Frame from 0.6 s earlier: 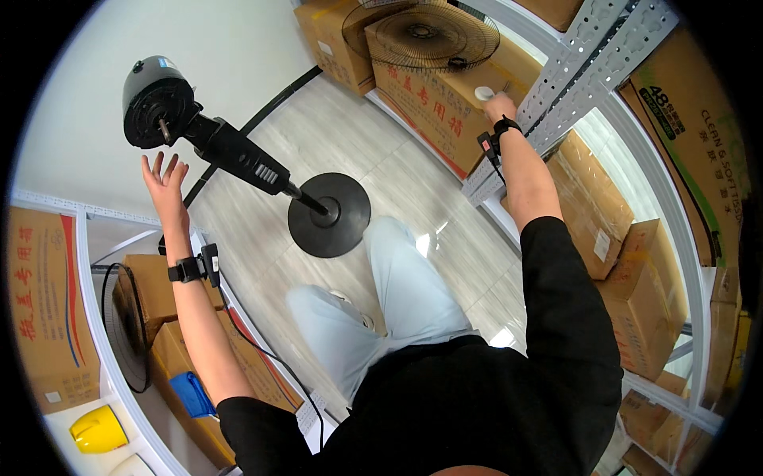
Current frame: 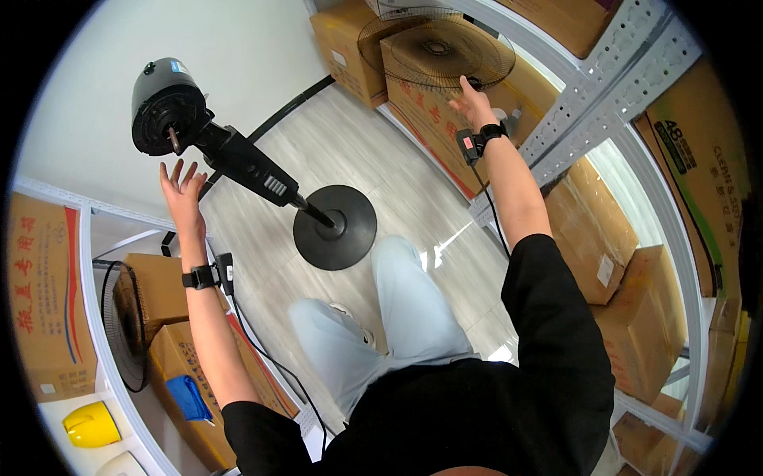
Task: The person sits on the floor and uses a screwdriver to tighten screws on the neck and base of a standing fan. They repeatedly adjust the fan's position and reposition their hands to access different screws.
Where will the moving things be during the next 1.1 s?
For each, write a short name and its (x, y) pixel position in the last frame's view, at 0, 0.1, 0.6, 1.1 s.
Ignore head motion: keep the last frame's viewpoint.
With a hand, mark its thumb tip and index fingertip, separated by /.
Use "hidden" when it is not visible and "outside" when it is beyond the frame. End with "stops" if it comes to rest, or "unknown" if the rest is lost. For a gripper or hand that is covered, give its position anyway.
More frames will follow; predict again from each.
black wire fan guard: (436, 49) (441, 47) (441, 50) (412, 109)
left hand: (197, 173)/(164, 163) (194, 180)/(162, 171) (247, 211)/(228, 197) (269, 196)/(303, 186)
right hand: (463, 77)/(470, 91) (458, 73)/(461, 90) (457, 83)/(459, 89) (506, 180)/(504, 164)

